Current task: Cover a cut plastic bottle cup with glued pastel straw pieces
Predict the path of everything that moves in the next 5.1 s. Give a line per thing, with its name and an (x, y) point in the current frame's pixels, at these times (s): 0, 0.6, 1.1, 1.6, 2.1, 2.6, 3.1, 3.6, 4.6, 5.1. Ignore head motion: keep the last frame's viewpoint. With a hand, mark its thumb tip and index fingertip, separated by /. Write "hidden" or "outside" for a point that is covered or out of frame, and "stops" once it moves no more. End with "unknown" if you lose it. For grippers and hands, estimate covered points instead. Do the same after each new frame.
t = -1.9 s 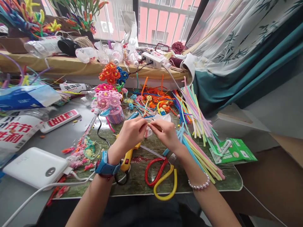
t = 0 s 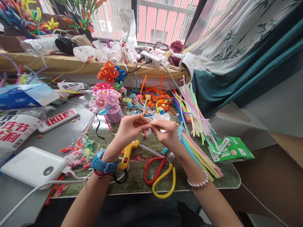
short pale yellow straw piece: hidden (150, 122) (149, 122) (148, 122) (149, 123) (147, 121) (158, 120) (148, 118) (145, 117) (145, 118)
yellow hot glue gun: (128, 151) (128, 151) (128, 151) (128, 151) (128, 151) (128, 151) (128, 151) (128, 151) (127, 142) (126, 135)
left hand: (156, 127)/(151, 128) (149, 124)/(149, 127) (149, 124)/(149, 126) (148, 121)/(148, 125) (149, 123)/(148, 127) (145, 119)/(145, 123) (154, 126)/(153, 122) (148, 120)/(146, 117) (128, 150)/(125, 154) (125, 148)/(124, 144)
right hand: (150, 126)/(146, 129) (147, 125)/(148, 126) (147, 125)/(146, 118) (149, 123)/(148, 128) (149, 125)/(148, 130) (149, 124)/(148, 127) (152, 121)/(154, 120) (154, 119)/(155, 119) (154, 121)/(152, 120) (154, 121)/(152, 120)

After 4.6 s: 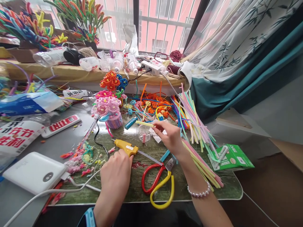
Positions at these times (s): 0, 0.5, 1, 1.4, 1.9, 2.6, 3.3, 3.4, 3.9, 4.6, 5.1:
short pale yellow straw piece: (144, 124) (144, 125) (141, 127) (141, 127) (141, 127) (141, 126) (142, 126) (142, 126) (143, 125) (145, 124) (153, 119)
yellow hot glue gun: (126, 148) (125, 142) (127, 141) (128, 141) (128, 141) (126, 141) (121, 141) (120, 141) (118, 140) (114, 140) (136, 152)
left hand: (128, 156)/(124, 161) (124, 155)/(123, 151) (125, 155)/(127, 171) (126, 154)/(134, 156) (126, 155)/(134, 157) (125, 153)/(131, 157) (120, 153)/(127, 156) (120, 151)/(126, 156) (118, 150)/(123, 155) (114, 151)/(119, 158) (134, 162)/(130, 153)
right hand: (153, 128)/(151, 127) (153, 128)/(151, 127) (150, 131)/(148, 130) (150, 131)/(149, 130) (150, 131)/(149, 130) (151, 131)/(149, 130) (151, 130)/(149, 129) (152, 130)/(150, 129) (153, 130)/(150, 129) (155, 128)/(152, 127) (163, 125)/(162, 124)

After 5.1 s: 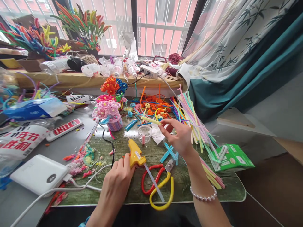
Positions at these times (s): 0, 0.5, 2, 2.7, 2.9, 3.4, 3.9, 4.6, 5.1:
short pale yellow straw piece: (151, 120) (156, 123) (151, 130) (149, 130) hidden hidden hidden (146, 128) (146, 129)
yellow hot glue gun: (135, 154) (134, 161) stops
clear cut plastic bottle cup: (144, 136) (144, 136) (140, 124) stops
left hand: (133, 164)/(130, 155) (134, 136)/(142, 134) (138, 132)/(141, 134) (140, 133)/(141, 137) (140, 133)/(141, 136) (139, 133)/(141, 135) (141, 133)/(142, 135) (142, 138)/(145, 135) (138, 136)/(145, 135)
right hand: (160, 126)/(160, 125) (165, 127)/(165, 126) (157, 132)/(156, 132) (149, 133)/(149, 133) (149, 132)/(149, 132) (145, 131)/(148, 134) (145, 132)/(149, 133) (145, 135)/(150, 134) (147, 133)/(150, 134)

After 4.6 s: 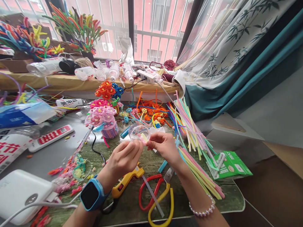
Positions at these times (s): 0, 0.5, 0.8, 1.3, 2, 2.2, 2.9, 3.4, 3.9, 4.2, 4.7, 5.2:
short pale yellow straw piece: (144, 137) (145, 138) (147, 146) (148, 154) (146, 157) (145, 157) (144, 153) (145, 156) (145, 156) (145, 156) (143, 154) (143, 153)
clear cut plastic bottle cup: (140, 135) (139, 134) (144, 143) (145, 152) (143, 155) (142, 155) (143, 153) (143, 154) (143, 154) (142, 154) (141, 152) (141, 152)
left hand: (140, 148)/(143, 144) (136, 146)/(144, 145) (137, 142)/(139, 144) (142, 147)/(141, 152) (140, 149)/(138, 153) (140, 149)/(138, 152) (139, 148)/(137, 150) (140, 149)/(138, 151) (141, 149)/(139, 152) (139, 150)/(138, 151) (138, 148)/(137, 150) (137, 147)/(136, 149)
right hand: (144, 144)/(148, 143) (146, 143)/(149, 143) (152, 136)/(150, 132) (146, 145)/(142, 140) (141, 152)/(145, 144) (140, 160)/(144, 143) (142, 167)/(140, 142) (143, 152)/(142, 143) (141, 157)/(142, 145) (142, 165)/(140, 144) (140, 170)/(136, 139) (141, 167)/(136, 137)

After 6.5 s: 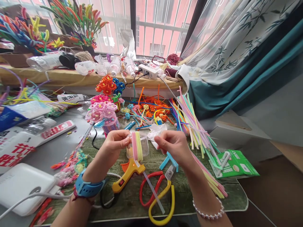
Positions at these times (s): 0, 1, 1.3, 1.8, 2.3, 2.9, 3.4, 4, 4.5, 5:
short pale yellow straw piece: (140, 146) (141, 141) (141, 143) (144, 148) (144, 149) (144, 151) (141, 136) (137, 130) stops
clear cut plastic bottle cup: (138, 146) (140, 141) (141, 142) (142, 148) (141, 148) (142, 149) (139, 136) (136, 132) stops
left hand: (134, 139)/(131, 144) (136, 137)/(133, 142) (136, 139)/(134, 143) (139, 144)/(137, 146) (138, 143)/(137, 146) (139, 145)/(136, 147) (134, 135)/(134, 137) (133, 133)/(131, 134) stops
right hand: (153, 138)/(160, 149) (141, 154)/(152, 160) (139, 159)/(155, 153) (139, 166)/(139, 131) (140, 166)/(136, 134) (139, 162)/(137, 139) (144, 148)/(146, 130) (149, 141)/(146, 145) (149, 140)/(147, 146) (148, 140)/(145, 143)

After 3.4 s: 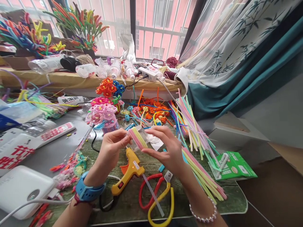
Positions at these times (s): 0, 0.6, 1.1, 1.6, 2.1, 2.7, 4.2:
short pale yellow straw piece: (140, 138) (137, 132) (138, 131) (137, 130) (136, 130) (137, 132) (144, 143)
clear cut plastic bottle cup: (138, 138) (136, 134) (137, 134) (136, 134) (135, 132) (137, 136) (141, 140)
left hand: (134, 137)/(133, 139) (133, 135)/(131, 135) (134, 137)/(131, 138) (132, 137)/(131, 136) (129, 137)/(129, 135) (133, 139)/(133, 136) (139, 140)/(139, 143)
right hand: (143, 150)/(145, 132) (149, 143)/(145, 147) (149, 141)/(147, 148) (148, 142)/(145, 145) (153, 138)/(148, 131) (149, 144)/(139, 135) (153, 151)/(149, 124)

